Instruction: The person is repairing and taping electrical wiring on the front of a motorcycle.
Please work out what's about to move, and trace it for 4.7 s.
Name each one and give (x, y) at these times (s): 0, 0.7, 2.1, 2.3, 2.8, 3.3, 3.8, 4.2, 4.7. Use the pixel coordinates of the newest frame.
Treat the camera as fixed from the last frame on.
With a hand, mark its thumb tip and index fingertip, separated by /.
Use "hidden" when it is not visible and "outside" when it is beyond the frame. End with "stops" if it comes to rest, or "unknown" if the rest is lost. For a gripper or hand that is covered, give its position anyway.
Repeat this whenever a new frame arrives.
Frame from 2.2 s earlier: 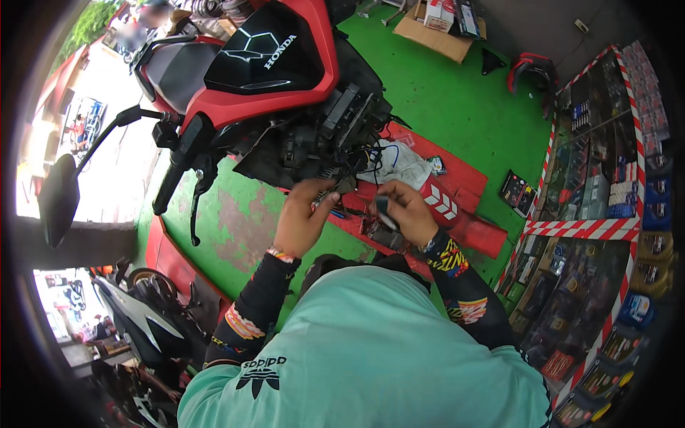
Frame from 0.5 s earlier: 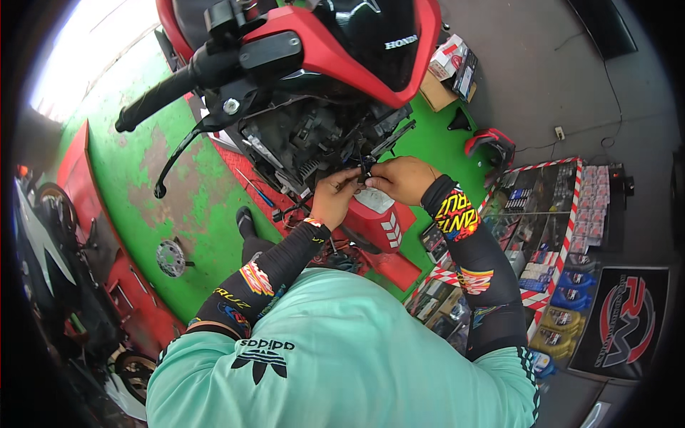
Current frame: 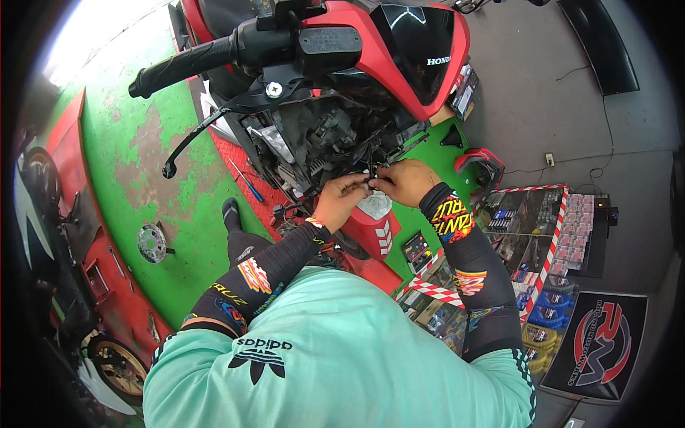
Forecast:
roll of black electrical tape: hidden hidden (395, 187) (390, 180) (375, 180) (370, 174) (360, 180) (352, 183) (355, 191)
black wiring harness: (370, 179) (370, 180) (360, 187) (358, 185) (355, 186) (354, 188) (341, 183) (340, 184) (323, 198)
left hand: (364, 185)/(369, 177) (364, 183)/(368, 178) (356, 189)/(354, 186) (353, 190)/(351, 186) (353, 193)/(353, 189) (357, 191)/(352, 187) (344, 190)/(337, 181) (339, 192)/(346, 162) (328, 210)/(314, 198)
right hand: (374, 185)/(383, 182) (377, 185)/(376, 181) (378, 195)/(387, 178) (378, 180)/(398, 172) (364, 184)/(376, 181) (374, 197)/(368, 177) (357, 191)/(360, 173) (349, 193)/(352, 170) (344, 210)/(363, 190)

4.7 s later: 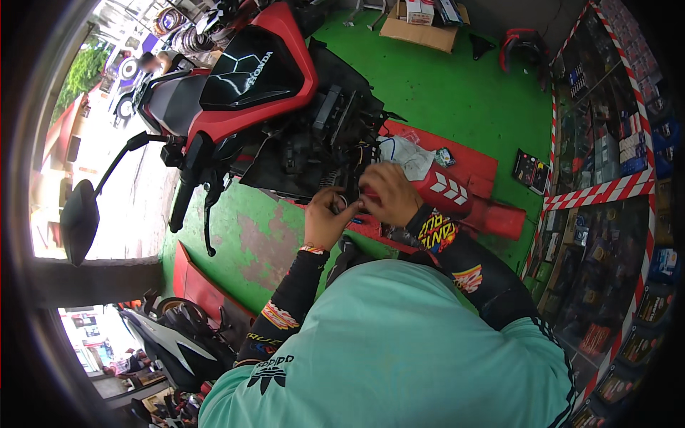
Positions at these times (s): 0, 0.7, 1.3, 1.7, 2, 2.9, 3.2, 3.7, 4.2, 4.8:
roll of black electrical tape: (369, 175) (378, 182) (384, 158) (379, 152) (377, 152) (371, 153) (370, 153) (367, 152) (371, 153) (358, 154)
black wiring harness: (346, 199) (355, 177) (365, 165) (361, 161) (359, 161) (355, 172) stops
left hand: (357, 206)/(339, 204) (350, 178)/(350, 167) (363, 171)/(363, 169) (358, 165)/(356, 159) (359, 167)/(357, 161) (355, 174)/(351, 170) (356, 174)/(355, 171) (357, 175)/(355, 172) (355, 178)/(354, 172) (360, 172)/(351, 162)
right hand: (368, 196)/(364, 172) (363, 190)/(374, 180) (377, 166)/(380, 162) (370, 161)/(372, 158) (366, 158)/(373, 152) (368, 166)/(372, 152) (365, 165)/(373, 154) (362, 166)/(371, 154) (366, 165)/(376, 146) (369, 162)/(365, 155)

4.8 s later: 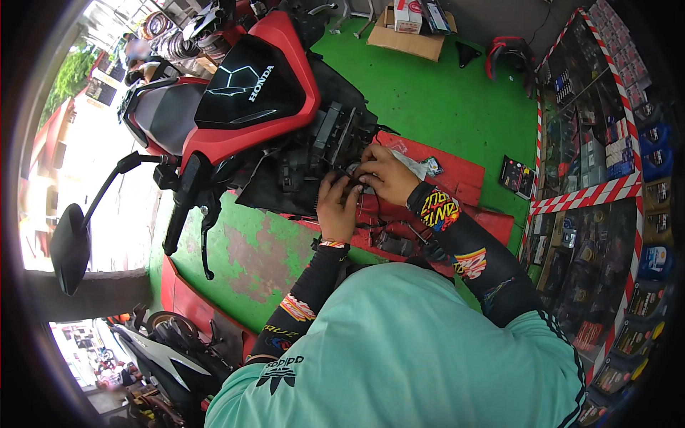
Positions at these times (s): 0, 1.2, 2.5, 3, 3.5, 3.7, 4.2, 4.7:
roll of black electrical tape: (354, 170) (345, 198) (353, 203) (358, 193) (369, 189) (352, 212) (362, 211) (369, 201)
black wiring harness: (350, 183) (336, 189) (334, 184) (333, 183) (339, 180) (341, 180) (347, 181) (353, 182)
left hand: (356, 188)/(347, 178) (337, 191)/(330, 186) (339, 183)/(330, 189) (329, 180)/(332, 185) (332, 177)/(333, 178) (339, 177)/(340, 179) (347, 175)/(345, 180) (346, 177)/(349, 176)
right hand: (365, 178)/(361, 171) (355, 198)/(350, 174) (348, 208)/(348, 189) (363, 186)/(349, 175) (364, 192)/(368, 177) (351, 221)/(349, 198) (351, 218)/(363, 195) (360, 200)/(365, 189)

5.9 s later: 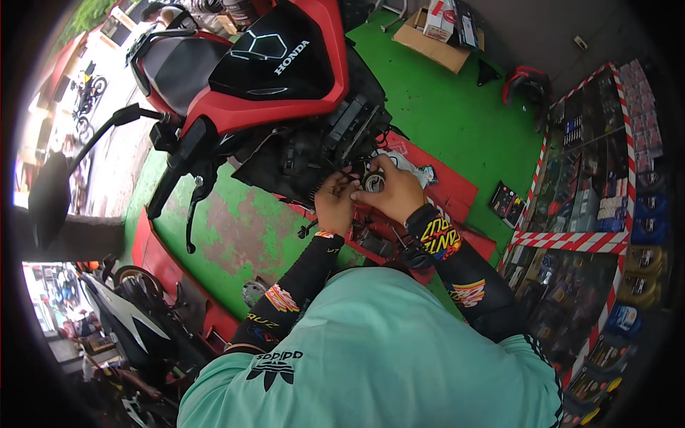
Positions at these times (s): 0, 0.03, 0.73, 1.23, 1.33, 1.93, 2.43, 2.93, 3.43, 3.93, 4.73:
roll of black electrical tape: (375, 183) (377, 181) (385, 170) (390, 163) (390, 169) (385, 164) (379, 177) hidden hidden hidden hidden
black wiring harness: (351, 181) (353, 179) (368, 168) (367, 170) (364, 171) (361, 176) (361, 178) (366, 178) (367, 177) (361, 185) (357, 193)
left hand: (355, 182)/(350, 171) (356, 182)/(351, 171) (366, 171)/(360, 160) (365, 174)/(362, 159) (367, 178)/(363, 162) (366, 183)/(358, 176) (364, 185)/(362, 180) (368, 190)/(366, 182) (377, 193)/(373, 186) (374, 193)/(370, 195) (370, 203)/(368, 186)
right hand: (368, 186)/(380, 169) (366, 190)/(378, 170) (376, 174)/(381, 171) (377, 171)/(388, 162) (378, 179)/(387, 162) (372, 173)/(385, 156) (373, 181)/(377, 167) (380, 188)/(378, 175) (384, 188)/(384, 180) (396, 194)/(390, 187) (394, 196)/(401, 173)

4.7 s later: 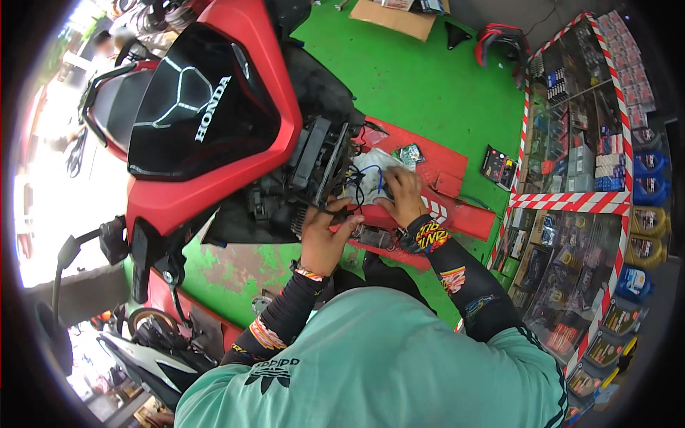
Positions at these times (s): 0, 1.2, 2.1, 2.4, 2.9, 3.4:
roll of black electrical tape: hidden hidden (404, 195) (404, 195) (404, 195) (417, 187)
black wiring harness: (338, 215) (342, 199) (326, 198) (321, 200) (309, 229) (309, 229)
left hand: (355, 223)/(349, 204) (342, 205)/(339, 195) (326, 201)/(318, 195) (321, 206)/(316, 198) (307, 256)/(295, 234) (382, 210)/(389, 189)
right hand: (379, 200)/(382, 174) (350, 196)/(351, 191) (341, 209)/(339, 198) (333, 208)/(332, 198) (354, 208)/(354, 198) (408, 198)/(420, 184)

